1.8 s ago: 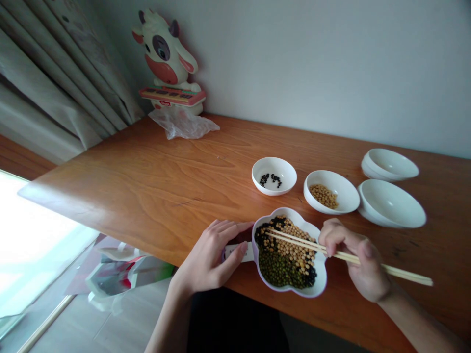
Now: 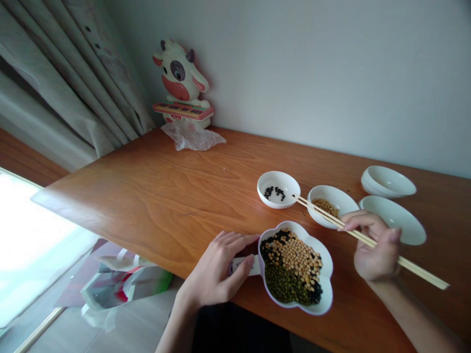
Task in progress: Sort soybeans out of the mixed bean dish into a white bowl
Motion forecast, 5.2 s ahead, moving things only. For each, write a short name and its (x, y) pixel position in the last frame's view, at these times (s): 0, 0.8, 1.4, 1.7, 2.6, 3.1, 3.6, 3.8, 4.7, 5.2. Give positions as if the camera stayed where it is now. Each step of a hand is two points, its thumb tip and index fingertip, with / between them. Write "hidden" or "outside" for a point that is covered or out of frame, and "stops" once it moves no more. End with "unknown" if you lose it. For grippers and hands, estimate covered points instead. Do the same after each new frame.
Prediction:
pair of wooden chopsticks: (368, 240) (389, 274) (372, 276) (371, 276) (404, 251) (406, 251) (408, 250) (395, 257) (366, 281) (374, 274)
right hand: (401, 231)/(346, 231) (447, 281)/(359, 273) (421, 280)/(344, 277) (412, 274)/(346, 280) outside/(391, 252) unknown

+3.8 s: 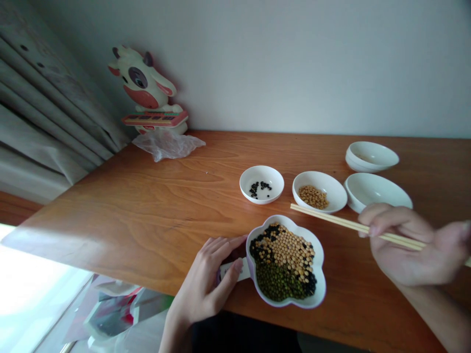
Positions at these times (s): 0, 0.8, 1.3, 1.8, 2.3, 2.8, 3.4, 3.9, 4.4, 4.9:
pair of wooden chopsticks: (381, 234) (355, 265) (361, 256) (377, 245) (394, 233) (381, 246) (362, 264) (361, 265) (362, 264) (367, 266)
yellow soybean: hidden hidden (274, 228) (293, 205) (312, 181) hidden hidden hidden hidden hidden
right hand: outside/(372, 238) (386, 261)/(329, 268) (442, 257)/(347, 262) unknown

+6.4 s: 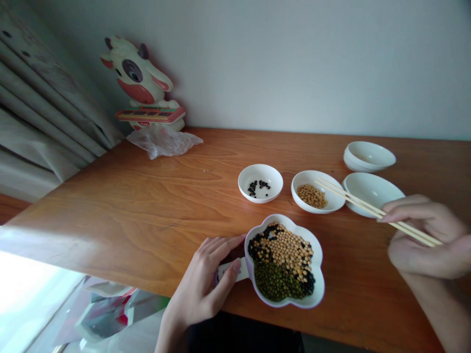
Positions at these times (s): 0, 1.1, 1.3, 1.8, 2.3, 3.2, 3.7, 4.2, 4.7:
pair of wooden chopsticks: hidden (359, 257) (359, 256) (361, 257) (360, 257) (366, 252) (383, 234) (380, 245) (376, 258)
yellow soybean: hidden hidden hidden hidden hidden (278, 222) (312, 182) hidden hidden

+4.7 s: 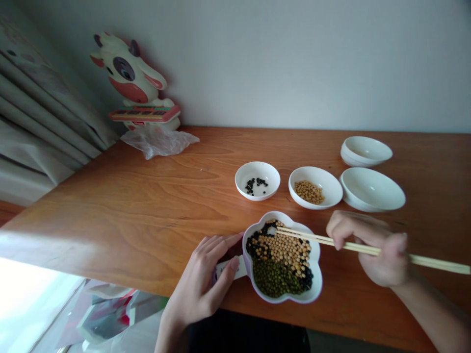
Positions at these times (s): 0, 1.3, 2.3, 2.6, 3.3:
pair of wooden chopsticks: (372, 251) (365, 253) (393, 214) (381, 228) (349, 252)
right hand: (422, 246)/(346, 256) (392, 247)/(340, 259) outside/(387, 212) outside/(373, 231) (385, 243)/(327, 257)

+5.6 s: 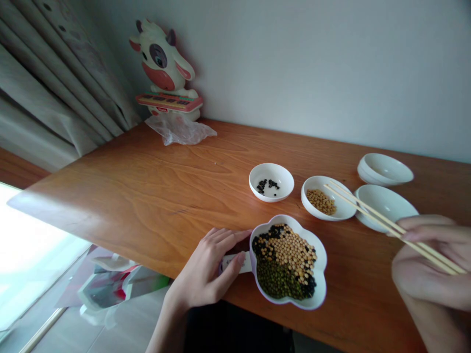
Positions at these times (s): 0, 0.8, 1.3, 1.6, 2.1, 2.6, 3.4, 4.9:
pair of wooden chopsticks: (399, 232) (357, 274) (349, 272) (348, 271) (346, 269) (354, 271) (348, 266) (359, 271)
right hand: outside/(413, 246) (399, 271)/(335, 277) (388, 270)/(331, 274) (378, 267)/(330, 274) (369, 256)/(326, 271) (392, 265)/(336, 273) (374, 254)/(328, 271) (401, 266)/(337, 275)

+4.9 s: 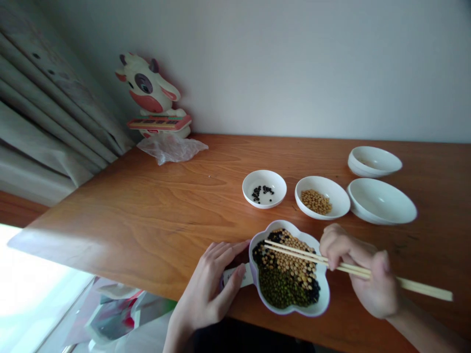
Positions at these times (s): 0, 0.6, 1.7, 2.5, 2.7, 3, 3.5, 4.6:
pair of wooden chopsticks: (356, 271) (349, 274) (393, 232) (344, 271) (341, 270) (340, 269) (344, 271) (391, 224)
right hand: (392, 262)/(337, 277) (365, 265)/(328, 278) outside/(383, 231) (372, 258)/(327, 276) (369, 259)/(324, 276) (359, 254)/(324, 273) (355, 256)/(326, 277) outside/(403, 233)

